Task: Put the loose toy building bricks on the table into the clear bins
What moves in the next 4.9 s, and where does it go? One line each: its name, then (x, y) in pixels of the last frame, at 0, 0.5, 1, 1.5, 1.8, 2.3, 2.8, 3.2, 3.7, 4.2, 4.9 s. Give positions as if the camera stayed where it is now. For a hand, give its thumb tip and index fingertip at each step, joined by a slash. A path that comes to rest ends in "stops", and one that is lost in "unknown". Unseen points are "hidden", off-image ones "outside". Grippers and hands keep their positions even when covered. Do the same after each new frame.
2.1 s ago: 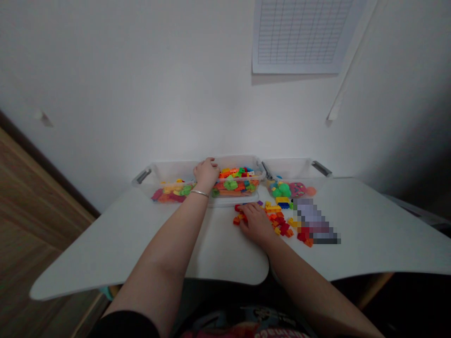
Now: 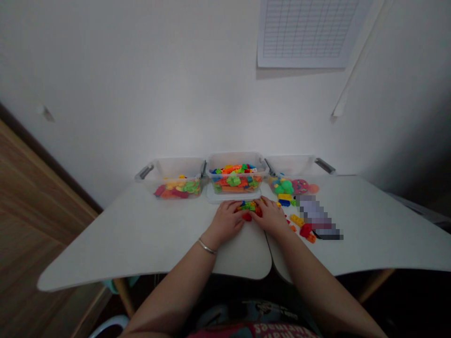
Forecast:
pile of mixed colour bricks: (250, 209) (247, 209) (242, 210) (248, 211) (249, 210) (249, 210) (248, 209) (239, 210) (244, 211) stops
long yellow brick: (285, 196) (285, 196) (285, 196) (273, 201) (267, 203) (263, 205) (258, 201) (238, 214) stops
dark blue brick: (285, 203) (285, 203) (285, 203) (285, 203) (285, 203) (285, 203) (285, 203) (285, 203) (285, 203) (249, 220) (246, 218)
left hand: (243, 221)/(248, 211) (234, 215)/(236, 208) (231, 214)/(233, 208) (236, 213)/(240, 205) (244, 220)/(251, 212) (238, 218)/(240, 214) (229, 209)/(230, 204) (222, 201)/(227, 198) (229, 205)/(232, 202) (234, 209)/(239, 202) (234, 211)/(234, 210)
right hand: (251, 212)/(255, 200) (252, 215)/(253, 205) (243, 215)/(243, 206) (266, 203)/(272, 195) (265, 205)/(270, 200) (260, 206)/(260, 204) (253, 204)/(254, 200) (237, 218)/(234, 210) (263, 211)/(268, 202) (255, 215)/(258, 203) (250, 208)/(249, 204)

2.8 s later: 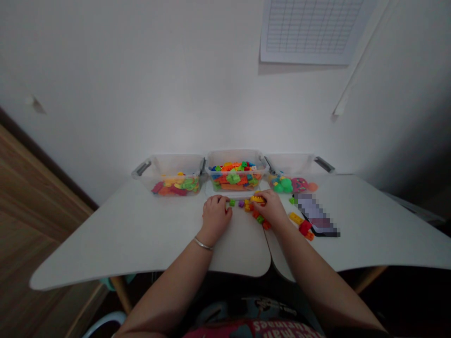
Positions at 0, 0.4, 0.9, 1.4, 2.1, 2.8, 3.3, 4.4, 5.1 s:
long yellow brick: (257, 199) (237, 212) (241, 211) (241, 211) (241, 211) hidden hidden hidden hidden
dark blue brick: (284, 200) (284, 200) (284, 200) (248, 217) (245, 216) (236, 221) stops
small light green brick: (292, 200) (292, 200) (292, 200) (292, 200) (292, 200) (292, 200) (292, 200) hidden (262, 200)
left hand: (228, 207)/(229, 201) (222, 198)/(226, 195) (229, 203)/(231, 199) (234, 206)/(239, 200) (233, 208)/(233, 208) (233, 207)/(235, 198) (233, 207)/(234, 198) (231, 205)/(233, 200) (233, 208)/(238, 201)
right hand: (253, 201)/(253, 197) (237, 215)/(233, 208) (262, 209)/(267, 200) (254, 213)/(257, 200) (249, 205)/(249, 202) (265, 209)/(270, 196) (268, 211)/(270, 200) (270, 207)/(272, 195) (258, 207)/(258, 198)

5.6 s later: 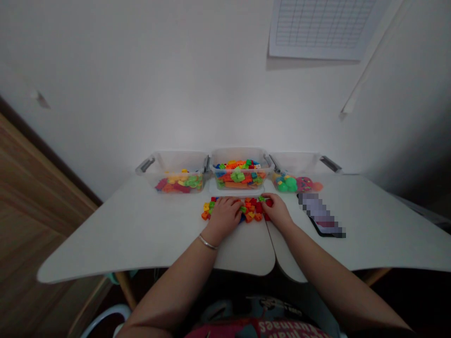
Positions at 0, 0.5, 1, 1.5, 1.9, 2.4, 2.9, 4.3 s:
small light green brick: (262, 199) (263, 200) (263, 199) (270, 184) (264, 159) hidden hidden hidden
right hand: (263, 202)/(261, 196) (262, 202)/(264, 196) (263, 202)/(263, 197) (270, 187)/(273, 181) (265, 162)/(265, 157) (260, 164)/(259, 163) (272, 177)/(273, 170) unknown

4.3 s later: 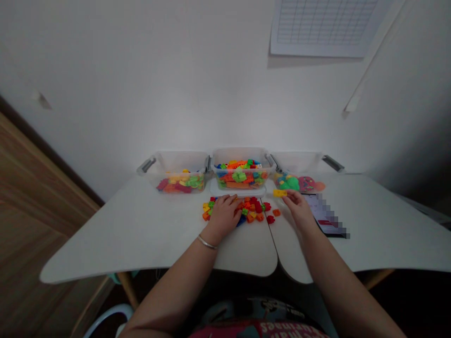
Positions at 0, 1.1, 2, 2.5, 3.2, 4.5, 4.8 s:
red brick: (267, 207) (267, 207) (267, 207) (267, 205) (271, 193) hidden hidden

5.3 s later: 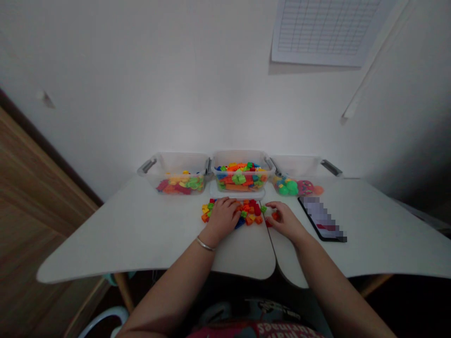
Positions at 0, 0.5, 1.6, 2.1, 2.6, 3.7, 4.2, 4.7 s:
light green brick: (264, 208) (264, 207) (269, 168) (257, 160) hidden hidden hidden hidden
small red brick: (268, 223) (271, 212) (264, 205) stops
right hand: (267, 217)/(265, 207) (263, 212)/(262, 205) (267, 174)/(268, 168) (257, 165)/(257, 163) (258, 160)/(259, 156) (268, 208)/(260, 205) (265, 211)/(263, 204) (265, 211)/(261, 206)

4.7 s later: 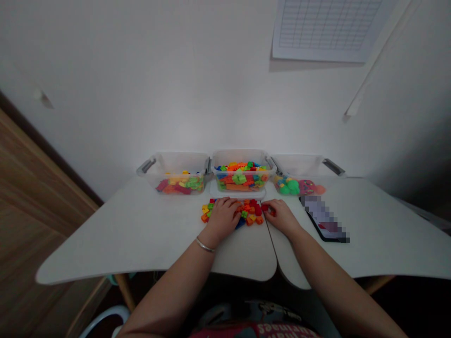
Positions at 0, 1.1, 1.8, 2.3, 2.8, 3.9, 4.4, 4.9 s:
small red brick: (266, 207) (265, 167) hidden hidden hidden hidden hidden hidden
small orange brick: (269, 214) (269, 214) (269, 214) (274, 214) (273, 180) hidden hidden hidden
small orange brick: hidden hidden hidden hidden hidden hidden (235, 194) (225, 153)
left hand: (240, 212)/(242, 206) (239, 213)/(242, 206) (240, 213)/(242, 202) (240, 213)/(242, 206) (240, 213)/(243, 206) (237, 211)/(238, 207) (236, 198)/(238, 189) (227, 158)/(227, 152)
right hand: (266, 211)/(262, 206) (263, 164)/(262, 164) (273, 210)/(273, 205) (273, 214)/(270, 210) (273, 181)/(276, 176) (265, 194)/(262, 188) (262, 201)/(257, 200) (267, 203)/(264, 201)

